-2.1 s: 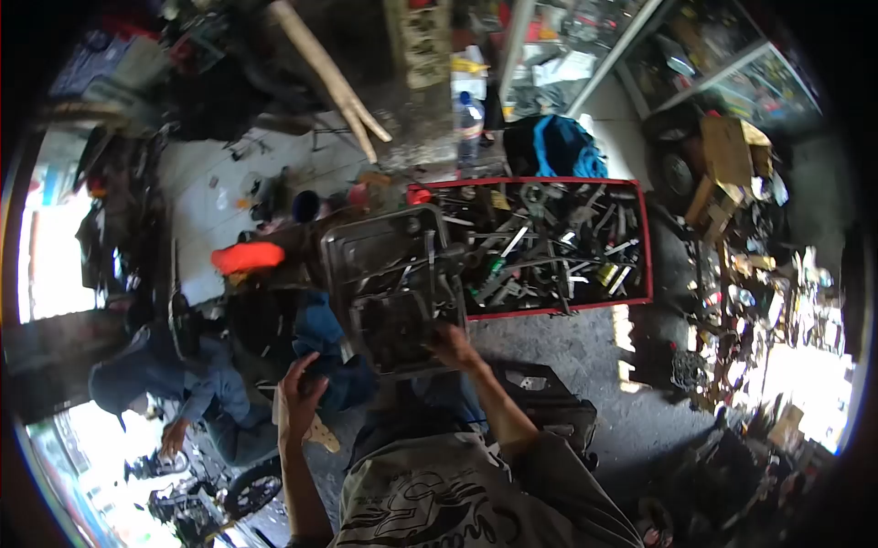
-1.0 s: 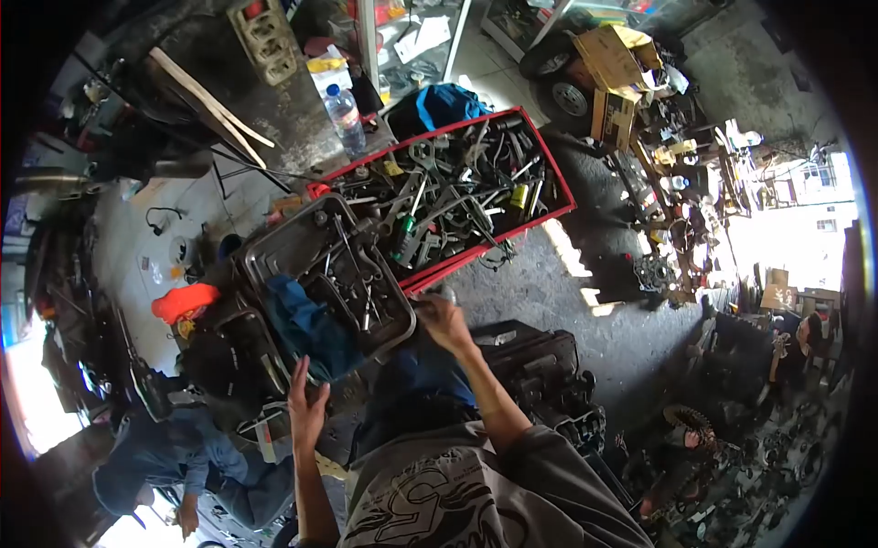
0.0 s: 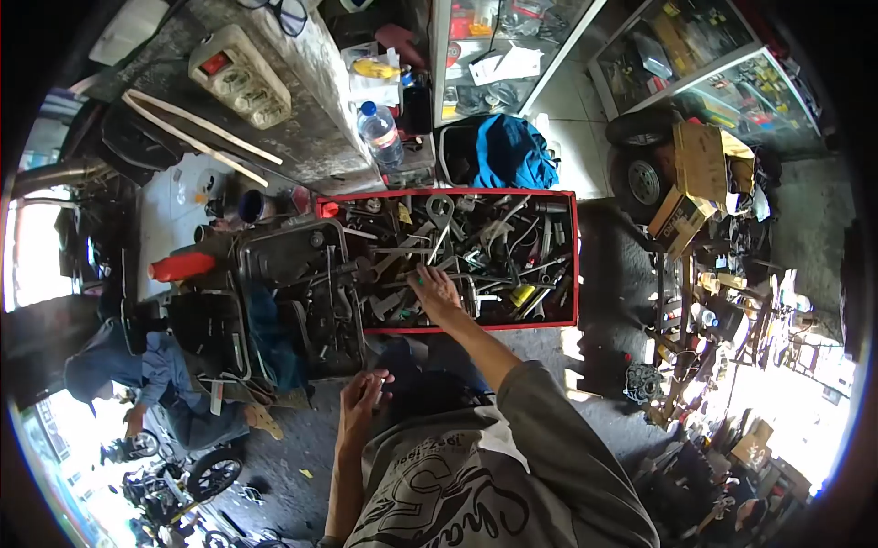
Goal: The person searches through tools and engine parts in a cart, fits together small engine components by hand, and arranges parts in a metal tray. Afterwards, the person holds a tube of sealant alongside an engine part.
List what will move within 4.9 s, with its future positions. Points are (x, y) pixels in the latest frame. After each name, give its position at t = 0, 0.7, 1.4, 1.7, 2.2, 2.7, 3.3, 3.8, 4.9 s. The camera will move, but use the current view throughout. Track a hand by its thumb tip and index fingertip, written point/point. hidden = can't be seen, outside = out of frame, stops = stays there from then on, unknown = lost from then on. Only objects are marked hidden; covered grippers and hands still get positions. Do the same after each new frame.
green-handled screwdriver: (429, 263) (468, 261) (462, 290) stops
left hand: (377, 379)/(386, 376) (370, 368)/(377, 368) (374, 382)/(381, 379) (378, 376)/(385, 374) (381, 366)/(388, 363) (396, 300)/(392, 298) (422, 260)/(439, 231) (414, 262)/(422, 231) (447, 240)/(453, 223)
right hand: (422, 290)/(410, 274) (467, 273)/(459, 261) (409, 276)/(390, 251) (404, 267)/(392, 257) (432, 279)/(422, 272) (446, 290)/(430, 275) (454, 235)/(455, 212) (436, 249)/(435, 228) (461, 250)/(466, 227)

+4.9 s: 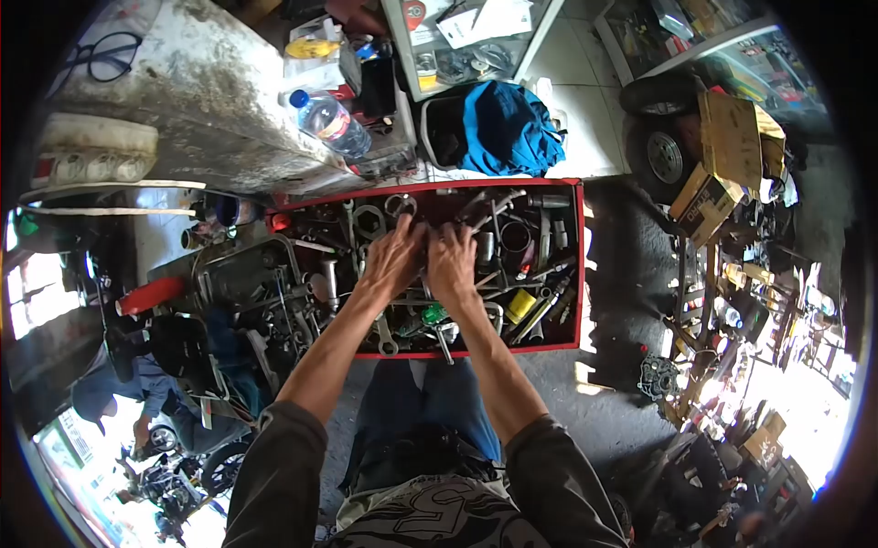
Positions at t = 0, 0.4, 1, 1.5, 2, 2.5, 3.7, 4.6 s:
small silver chain tensioner: hidden hidden hidden (415, 236) hidden hidden hidden (381, 395)
green-handled screwdriver: (434, 315) (434, 315) (434, 315) (434, 315) (459, 305) (375, 277) hidden (344, 296)
left hand: (413, 251)/(418, 229) (398, 282)/(406, 264) (370, 290)/(384, 277) (410, 254)/(398, 239) (357, 282)/(342, 273) (377, 304)/(366, 288) (417, 261)/(405, 247) (383, 368)/(387, 373)
right hand: (432, 262)/(436, 233) (421, 305)/(420, 277) (494, 294)/(490, 282) (454, 294)/(459, 296) (474, 288)/(487, 275) (367, 286)/(378, 278) (477, 266)/(472, 256) (477, 246)/(479, 240)

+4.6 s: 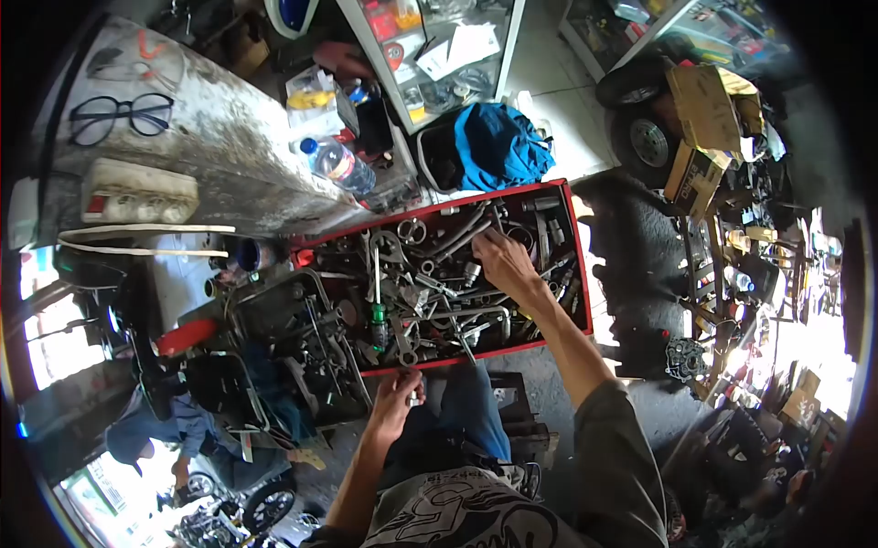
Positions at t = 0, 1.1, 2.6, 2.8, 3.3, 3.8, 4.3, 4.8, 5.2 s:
small silver chain tensioner: (414, 397) (322, 521) outside outside outside outside outside outside outside
left hand: (414, 372)/(417, 377) (311, 508)/(329, 512) outside outside outside outside outside outside outside
right hand: (482, 253)/(482, 247) outside outside outside outside outside outside outside outside

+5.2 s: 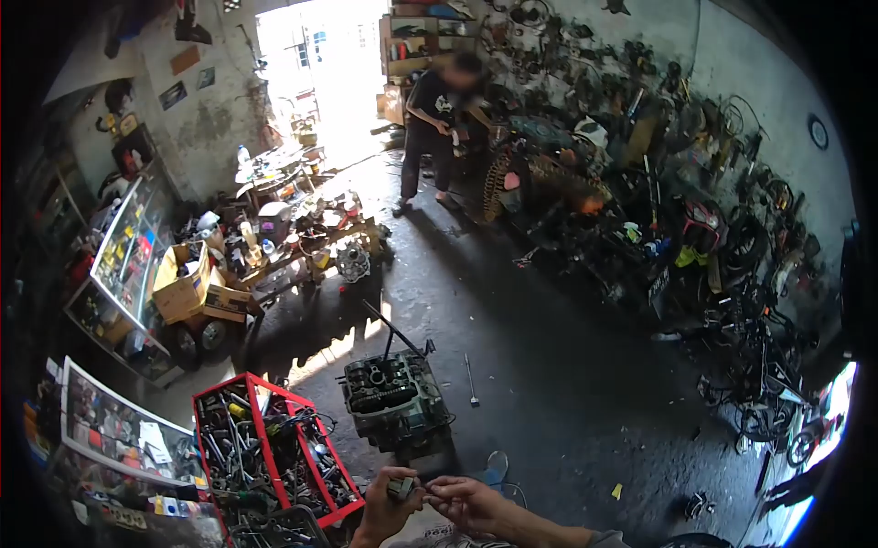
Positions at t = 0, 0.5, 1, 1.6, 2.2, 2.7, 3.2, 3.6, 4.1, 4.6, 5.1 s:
small silver chain tensioner: (401, 488) (412, 482) (410, 487) (400, 495) (404, 435) (399, 406) (391, 411) (394, 412) (390, 417) stops
thin metal key tool: (424, 488) (435, 487) (428, 490) (422, 500) (428, 437) (423, 406) (412, 410) (407, 415) (402, 422) stops
left hand: (422, 488)/(411, 476) (429, 479)/(417, 464) (424, 483)/(416, 473) (415, 492)/(402, 477) (419, 429)/(415, 421) (410, 399)/(411, 389) (382, 405)/(393, 394) (377, 402)/(393, 394) (373, 404)/(393, 401) (381, 407)/(393, 399) (378, 414)/(385, 406)
right hand: (433, 490)/(426, 488) (443, 496)/(439, 486) (434, 498)/(434, 488) (427, 500)/(426, 513) (434, 433)/(440, 451) (430, 402)/(432, 418) (419, 408)/(423, 418) (414, 414)/(420, 418) (412, 426)/(412, 424) (413, 410)/(414, 427) (409, 428)/(412, 423)

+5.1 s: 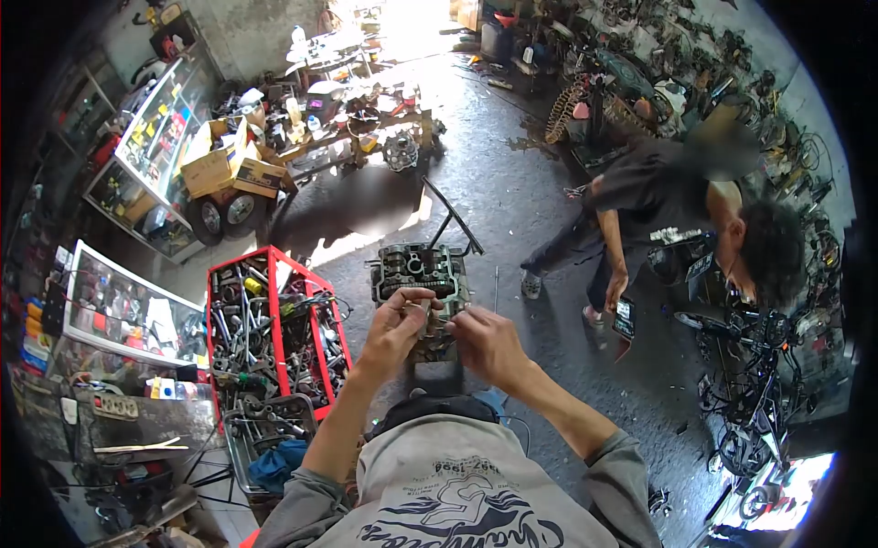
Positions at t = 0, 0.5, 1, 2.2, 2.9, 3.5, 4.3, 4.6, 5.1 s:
small silver chain tensioner: (427, 316) (420, 350) (418, 347) (409, 343) (403, 334) (413, 331) (420, 356) (394, 350) (462, 372)
thin metal key tool: (446, 323) (446, 353) (447, 357) (434, 343) (426, 334) (432, 329) (442, 358) (488, 329) (476, 328)
left hand: (420, 305)/(429, 297) (436, 357)/(437, 341) (436, 355)/(437, 346) (428, 338)/(424, 333) (420, 332)/(416, 325) (405, 314)/(416, 308) (427, 358)/(425, 344) (400, 343)/(397, 331) (459, 372)/(449, 362)
right hand: (452, 327)/(455, 322) (457, 347)/(456, 369) (454, 361)/(453, 381) (439, 339)/(452, 347) (435, 328)/(442, 333) (439, 323)/(440, 342) (449, 352)/(452, 366) (492, 324)/(490, 333) (480, 326)/(479, 326)

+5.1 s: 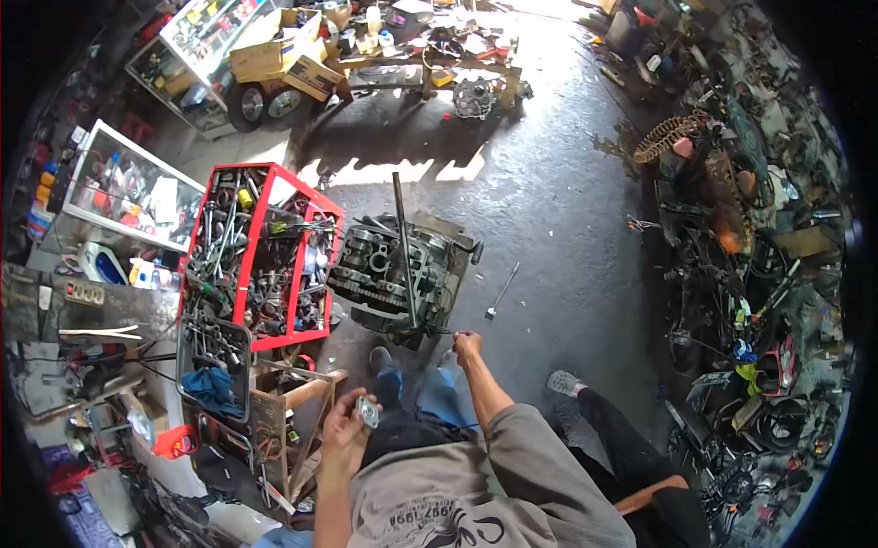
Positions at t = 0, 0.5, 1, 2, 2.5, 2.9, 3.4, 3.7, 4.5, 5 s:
small silver chain tensioner: (366, 412) (377, 429) (386, 424) (314, 406) (274, 409) (342, 384) (429, 311) (425, 303) stops
left hand: (360, 414)/(361, 393) (369, 430)/(369, 414) (379, 425)/(379, 409) (302, 409)/(314, 376) (267, 397)/(277, 385) (320, 382)/(321, 375) (356, 367)/(358, 361) (362, 385)/(361, 379) (383, 392)/(382, 386) (387, 387)/(385, 380)
right hand: (454, 332)/(454, 332) (443, 320)/(445, 322) (442, 320)/(444, 321) (310, 424)/(315, 392) (267, 422)/(270, 404) (340, 400)/(353, 377) (423, 318)/(433, 303) (415, 311)/(423, 298) (408, 310)/(416, 303) (409, 310)/(416, 302)

